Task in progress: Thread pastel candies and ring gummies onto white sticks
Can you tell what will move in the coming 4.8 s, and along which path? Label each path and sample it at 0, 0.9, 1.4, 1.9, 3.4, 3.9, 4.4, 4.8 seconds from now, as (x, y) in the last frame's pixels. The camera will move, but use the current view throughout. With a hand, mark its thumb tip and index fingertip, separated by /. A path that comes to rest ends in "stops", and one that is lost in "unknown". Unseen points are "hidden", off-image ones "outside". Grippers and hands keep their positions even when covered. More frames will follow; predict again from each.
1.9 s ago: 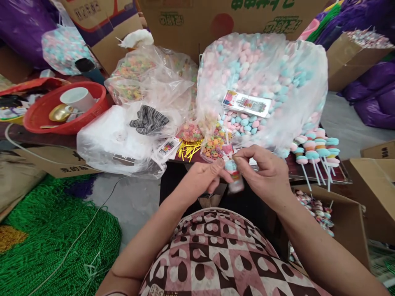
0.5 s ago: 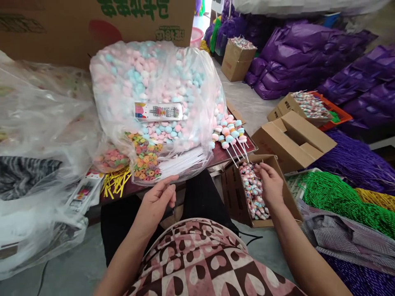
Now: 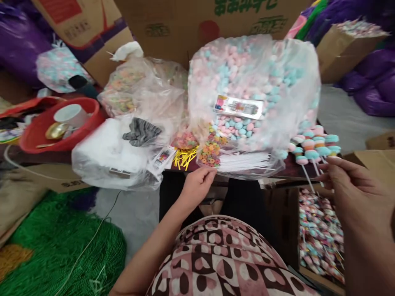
clear printed candy wrapper: (162, 158) (170, 153) (227, 179) (233, 185) (231, 164) (223, 166) (229, 177) (231, 181)
pastel candy skewer: hidden hidden hidden hidden (330, 150) (275, 170) (255, 187) (252, 185)
left hand: (214, 172)/(218, 173) (165, 155)/(167, 157) (222, 182)/(222, 176) (228, 184)/(223, 190) (223, 167)/(219, 165) (215, 169)/(213, 167) (218, 172)/(219, 171) (223, 174)/(223, 177)
right hand: (327, 163)/(327, 156) (265, 174)/(264, 168) (235, 173)/(234, 168) (240, 176)/(241, 183) (328, 163)/(321, 164) (302, 196)/(292, 194) (300, 203)/(290, 200) (291, 198)/(285, 197)

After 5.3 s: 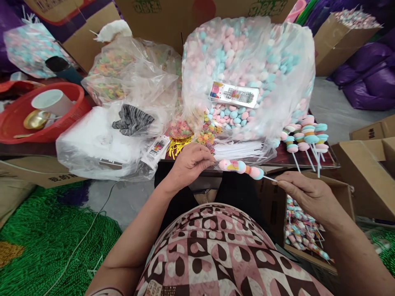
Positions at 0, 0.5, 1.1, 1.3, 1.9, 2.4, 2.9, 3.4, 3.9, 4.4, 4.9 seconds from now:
clear printed candy wrapper: (225, 165) (225, 166) (223, 168) (222, 168) (200, 132) (199, 136) (199, 145) (199, 143) (214, 139) (211, 140) (209, 139)
pastel candy skewer: (242, 168) (238, 170) (233, 171) (231, 172) (219, 150) (212, 152) (206, 153) (204, 152) (216, 144) (211, 140) (209, 139)
left hand: (215, 160)/(216, 163) (214, 160)/(216, 163) (213, 161)/(215, 165) (215, 159)/(216, 162) (210, 140)/(217, 124) (223, 148)/(225, 149) (214, 143)/(216, 147) (212, 142)/(214, 149) (224, 157)/(224, 164) (226, 161)/(222, 172) (225, 151)/(231, 153)
right hand: (278, 183)/(276, 187) (270, 181)/(268, 182) (265, 181)/(264, 183) (264, 181)/(260, 184) (244, 175)/(239, 178) (228, 180)/(224, 181) (224, 179)/(219, 182) (222, 178)/(218, 186) (227, 174)/(220, 174) (228, 171)/(221, 160) (223, 174)/(216, 163)

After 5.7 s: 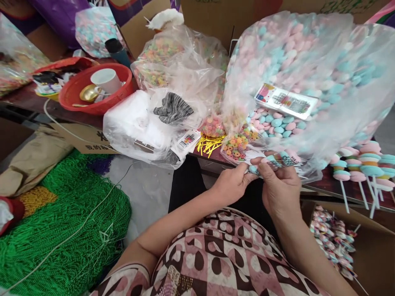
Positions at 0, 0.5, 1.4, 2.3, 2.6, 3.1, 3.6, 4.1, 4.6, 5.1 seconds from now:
clear printed candy wrapper: (272, 162) (218, 138) (190, 133) (213, 133) (218, 133) (227, 135) (248, 144) (239, 139) (246, 140) (246, 146)
pastel candy skewer: (272, 162) (218, 140) (190, 134) (213, 135) (218, 135) (226, 137) (247, 147) (239, 141) (245, 142) (245, 148)
gold twist tie: hidden hidden (210, 142) (213, 151) (219, 154) (226, 158) (237, 170) (234, 160) (238, 161) (241, 157)
left hand: (262, 175)/(252, 178) (214, 156)/(214, 165) (195, 144)/(198, 153) (217, 151)/(213, 158) (220, 151)/(217, 162) (225, 150)/(224, 163) (235, 165)/(232, 180) (234, 151)/(234, 167) (239, 158)/(239, 162) (235, 152)/(245, 171)

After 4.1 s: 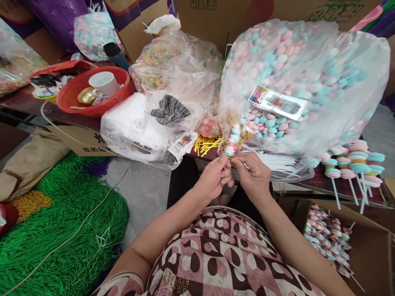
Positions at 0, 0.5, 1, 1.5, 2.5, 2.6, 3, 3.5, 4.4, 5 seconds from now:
clear printed candy wrapper: (233, 140) (240, 140) (239, 145) (227, 147) (352, 256) hidden hidden hidden hidden hidden
pastel candy skewer: (233, 141) (239, 142) (238, 147) (226, 148) (352, 256) hidden hidden hidden hidden hidden
gold twist tie: (229, 160) (232, 161) (235, 156) (224, 166) hidden hidden hidden hidden hidden hidden
clear printed candy wrapper: (184, 142) (184, 142) (184, 142) (184, 142) (184, 142) (184, 142) (189, 139) (186, 141) (255, 175) (273, 178)
left hand: (229, 151)/(229, 166) (234, 157)/(234, 162) (228, 151)/(239, 170) (225, 152)/(227, 168) (255, 177)/(260, 173) (249, 175)/(254, 172) (190, 139)/(188, 139) (182, 133)/(182, 137) (248, 170)/(236, 179) (257, 166)/(251, 176)
right hand: (234, 160)/(232, 163) (237, 162)/(234, 168) (246, 158)/(240, 162) (237, 166)/(232, 173) (359, 250)/(358, 257) unknown

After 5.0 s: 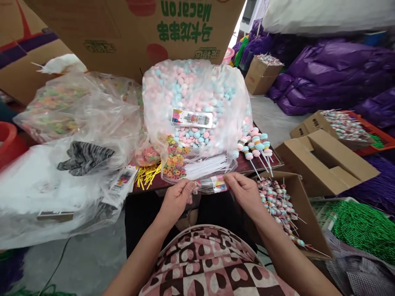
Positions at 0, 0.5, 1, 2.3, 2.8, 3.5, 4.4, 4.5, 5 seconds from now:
clear printed candy wrapper: (211, 185) (201, 175) (200, 175) (190, 179) (196, 190) (188, 189) (171, 173) stops
pastel candy skewer: hidden (239, 149) (239, 149) (220, 180) (215, 190) (196, 190) (180, 183) stops
left hand: (194, 182)/(195, 191) (186, 178)/(189, 186) (184, 179)/(187, 184) (167, 183)/(175, 186) (177, 187)/(181, 191) (162, 177)/(175, 170) (176, 172)/(180, 168) (179, 174)/(181, 170) (183, 178)/(185, 174)
right hand: (227, 175)/(226, 182) (252, 164)/(252, 163) (231, 156)/(237, 159) (232, 192)/(225, 178) (236, 192)/(224, 181) (217, 192)/(212, 187) (199, 200)/(197, 199) (198, 202)/(194, 199) (195, 203)/(190, 197)

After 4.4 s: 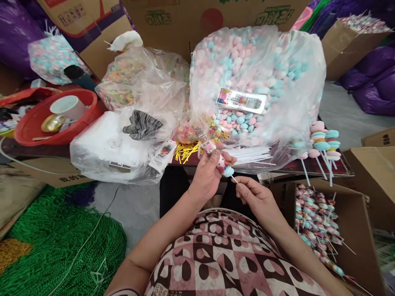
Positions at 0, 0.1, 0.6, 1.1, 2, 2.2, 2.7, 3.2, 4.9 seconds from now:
clear printed candy wrapper: (212, 150) (211, 150) (210, 149) (212, 154) (228, 151) stops
pastel candy skewer: (220, 162) (219, 162) (217, 162) (218, 161) (227, 157) (229, 158) (226, 157) (226, 160) (228, 156)
left hand: (223, 149)/(224, 147) (225, 152)/(224, 149) (226, 157)/(227, 154) (223, 157)/(228, 158) (232, 169)/(228, 176) (230, 165)/(225, 176) (233, 167)/(226, 172) (232, 169)/(227, 174) (228, 172)/(230, 167)
right hand: (236, 183)/(231, 182) (234, 185)/(228, 182) (231, 185)/(224, 178) (231, 181)/(223, 181) (237, 162)/(233, 162) (239, 164)/(235, 165) (237, 169)/(235, 166) (236, 165)/(233, 165) (231, 169)/(229, 168)

